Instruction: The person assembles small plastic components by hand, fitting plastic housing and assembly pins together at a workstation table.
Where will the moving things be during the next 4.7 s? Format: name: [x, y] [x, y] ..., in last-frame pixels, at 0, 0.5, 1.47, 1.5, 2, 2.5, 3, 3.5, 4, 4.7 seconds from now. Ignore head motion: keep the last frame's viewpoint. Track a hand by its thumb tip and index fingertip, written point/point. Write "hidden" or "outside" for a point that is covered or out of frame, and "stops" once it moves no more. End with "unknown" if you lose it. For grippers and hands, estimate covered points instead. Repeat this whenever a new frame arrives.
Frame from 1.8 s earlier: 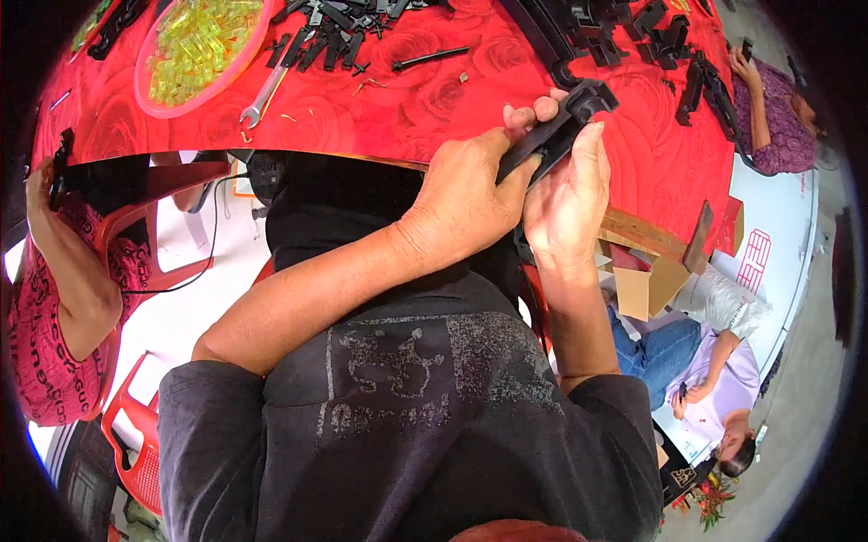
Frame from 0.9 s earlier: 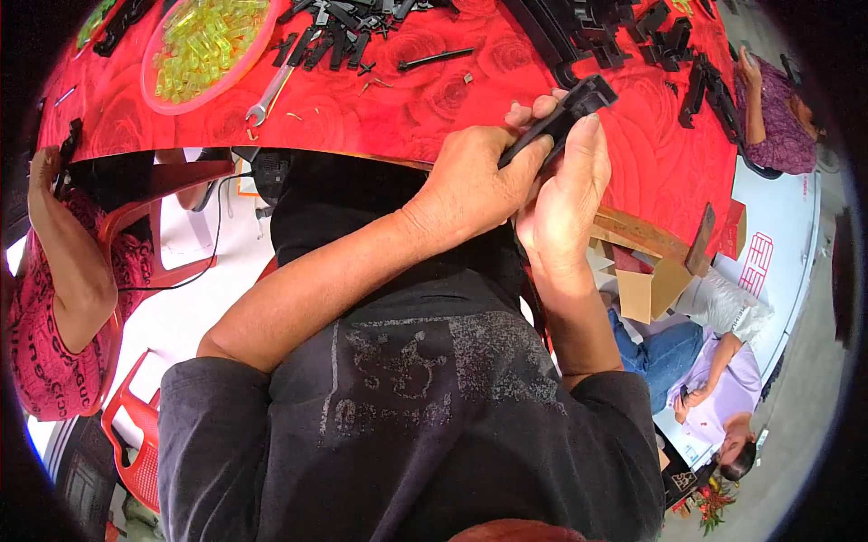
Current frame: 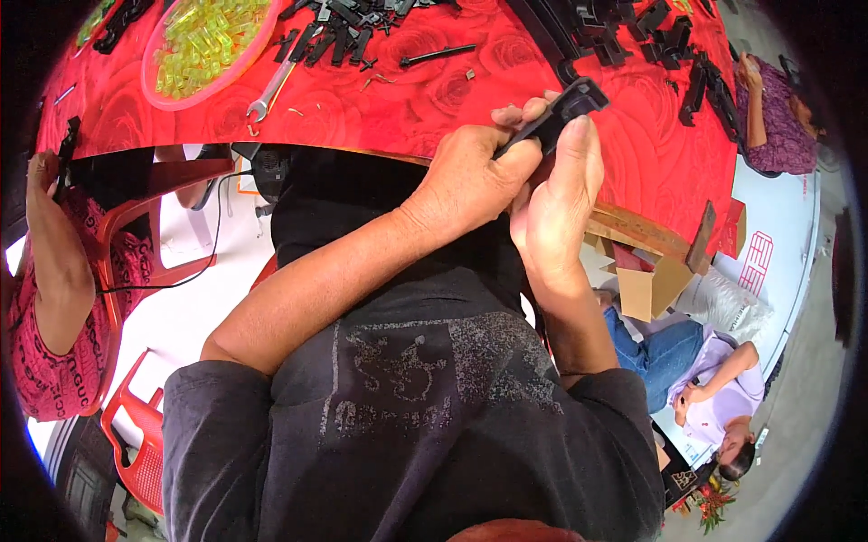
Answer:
long black plastic housing: [545, 127] [561, 140] [571, 139] [572, 140] [572, 141] [582, 148] [589, 147] [590, 150] [593, 155] [597, 153]
left hand: [530, 150]/[510, 175] [524, 169]/[511, 172] [548, 166]/[529, 169] [549, 165]/[529, 168] [533, 168]/[518, 172] [532, 176]/[524, 174] [537, 177]/[528, 176] [542, 183]/[522, 183] [546, 190]/[524, 187] [539, 189]/[522, 178]
right hand: [589, 123]/[546, 98] [614, 128]/[575, 96] [624, 131]/[585, 99] [623, 130]/[585, 100] [628, 129]/[589, 98] [644, 134]/[605, 98] [652, 133]/[615, 102] [655, 136]/[613, 103] [656, 141]/[612, 106] [663, 145]/[614, 103]

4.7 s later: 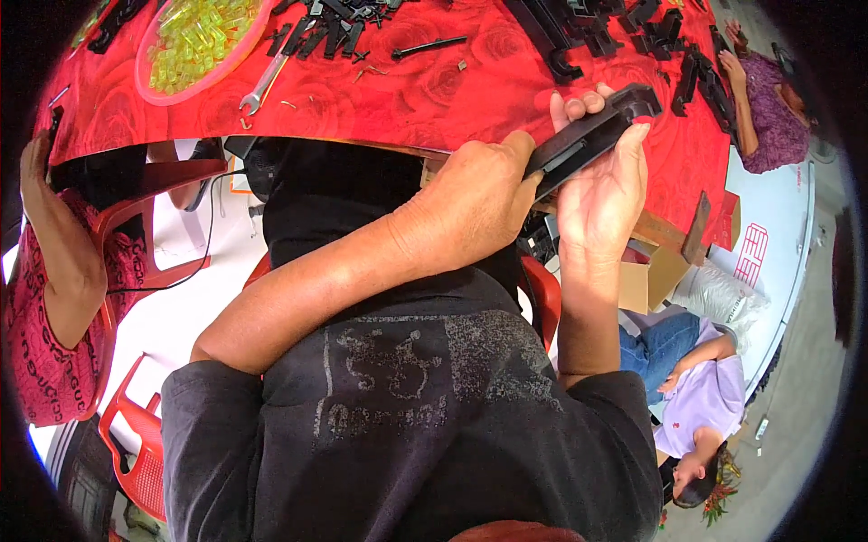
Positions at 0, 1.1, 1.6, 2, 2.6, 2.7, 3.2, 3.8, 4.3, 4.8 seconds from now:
long black plastic housing: [589, 140] [591, 143] [579, 141] [578, 140] [562, 144] [564, 142] [571, 142] [560, 137] [566, 147] [604, 167]
left hand: [532, 177]/[514, 167] [533, 184]/[513, 173] [525, 183]/[512, 170] [533, 175]/[507, 166] [532, 167]/[502, 162] [532, 165]/[507, 157] [547, 160]/[515, 167] [537, 157]/[509, 169] [522, 168]/[508, 161] [533, 195]/[518, 168]
right hand: [655, 130]/[604, 91] [659, 139]/[609, 93] [648, 142]/[592, 88] [647, 144]/[596, 89] [613, 146]/[574, 109] [613, 147]/[576, 108] [623, 149]/[580, 106] [609, 142]/[567, 105] [625, 145]/[583, 107] [671, 163]/[641, 135]

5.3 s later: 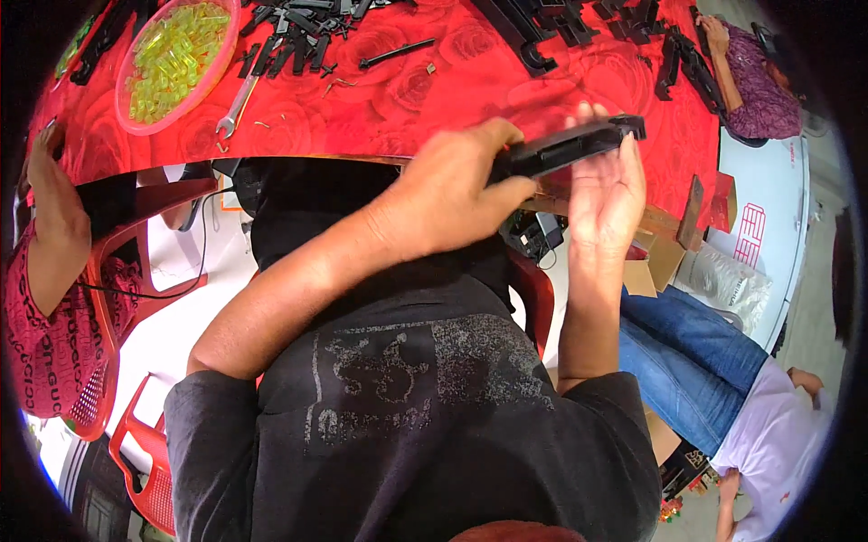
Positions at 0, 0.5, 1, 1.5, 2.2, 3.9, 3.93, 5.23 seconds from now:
long black plastic housing: [567, 146] [531, 144] [540, 136] [551, 132] [519, 135] [529, 142] stops
thin black rod tool: [396, 53] [396, 53] [396, 53] [423, 51] [460, 50] hidden hidden hidden
left hand: [523, 186]/[510, 145] [502, 133]/[531, 84] [533, 123]/[546, 67] [461, 47]/[458, 38] [433, 59]/[433, 45] [486, 134]/[496, 122] stops
right hand: [638, 138]/[625, 116] [550, 183]/[548, 159] [539, 155]/[527, 146] [543, 154]/[537, 148] [525, 154]/[525, 137] stops

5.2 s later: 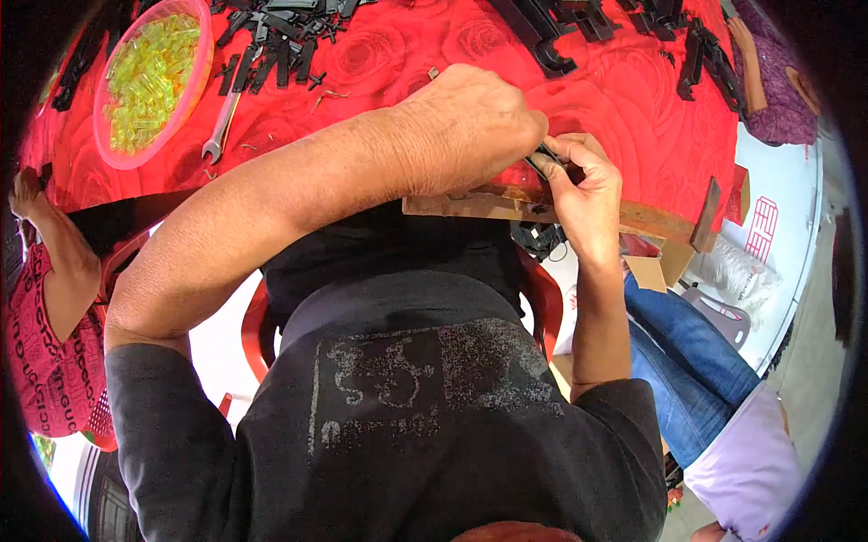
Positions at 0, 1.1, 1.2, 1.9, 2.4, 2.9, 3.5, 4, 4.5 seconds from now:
long black plastic housing: [545, 154] [549, 161] [549, 159] [656, 157] [664, 119] [664, 170] stops
long black plastic housing: [526, 28] [526, 28] [526, 28] [526, 28] [526, 28] outside [496, 80] [498, 130] [489, 156]
thin black rod tool: hidden hidden hidden [388, 111] [383, 105] [377, 102] [370, 108] stops
left hand: [498, 150]/[510, 130] [503, 160]/[516, 142] [499, 158]/[515, 142] [402, 90]/[383, 88] [396, 88]/[381, 86] [397, 84]/[383, 84] [394, 84]/[380, 79] [374, 78]/[366, 66] [369, 74]/[363, 67]
right hand: [540, 159]/[537, 136] [535, 161]/[534, 141] [535, 159]/[534, 139] [659, 154]/[655, 140] [656, 112]/[668, 106] [515, 34]/[544, 9] [532, 108]/[554, 90] [505, 152]/[528, 114] [499, 146]/[499, 108]

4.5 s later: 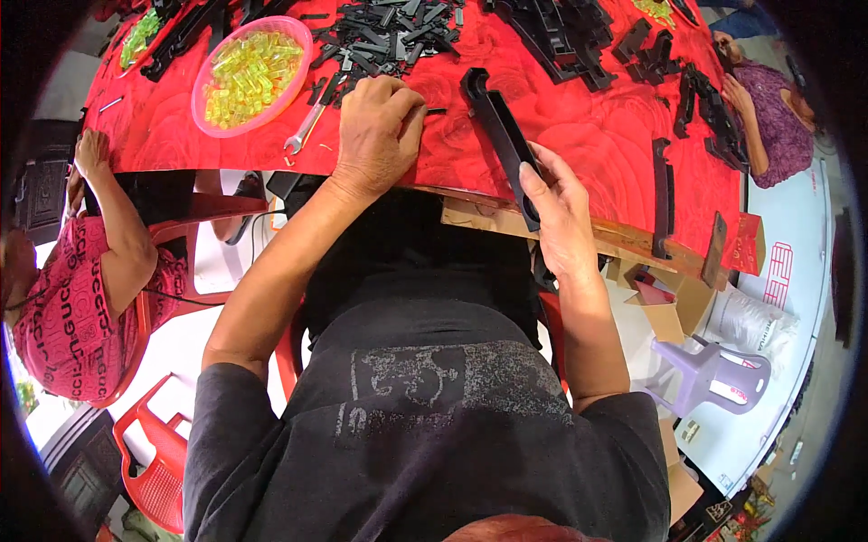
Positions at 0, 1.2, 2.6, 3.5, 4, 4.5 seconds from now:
small flat black plastic clip: hidden hidden [450, 114] [444, 137] stops
left hand: [422, 110]/[419, 103] [414, 68]/[428, 62] [472, 122]/[465, 119] [440, 131]/[442, 114] [282, 68]/[288, 59] [269, 90]/[280, 77]

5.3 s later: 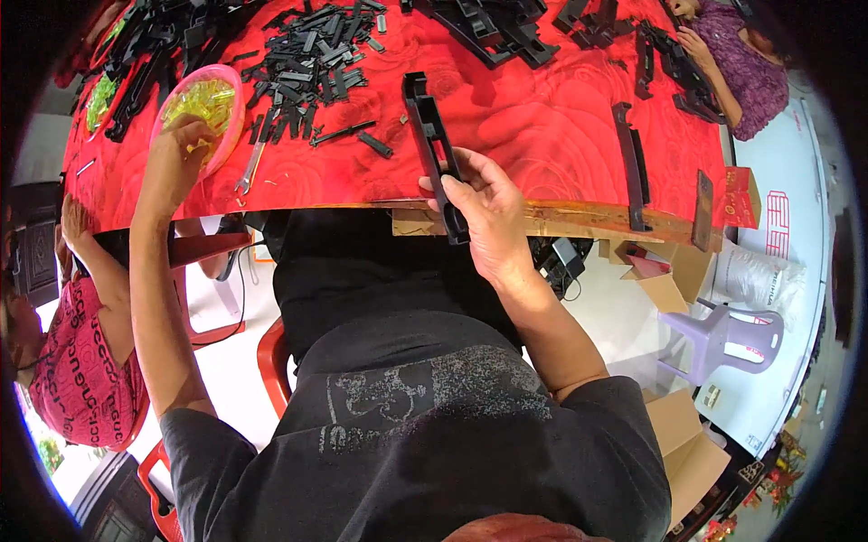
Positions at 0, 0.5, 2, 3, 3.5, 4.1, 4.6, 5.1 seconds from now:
long black plastic housing: [437, 154] [435, 155] [442, 149] [450, 147] [449, 147] [457, 145] [469, 136] [470, 137]
small yellow translucent vial: hidden hidden [435, 137] [444, 140] [448, 141] [461, 139] [472, 138] hidden
left hand: [199, 155]/[213, 137] [207, 115]/[218, 94] [420, 117]/[432, 98] [442, 117]/[457, 97] [444, 119]/[454, 98] [456, 171]/[479, 106] [454, 136]/[456, 100] [463, 150]/[472, 122]
right hand: [446, 178]/[446, 153] [443, 179]/[445, 153] [442, 182]/[454, 145] [449, 180]/[465, 142] [448, 181]/[463, 142] [451, 176]/[467, 141] [460, 170]/[480, 135] [459, 174]/[477, 137]

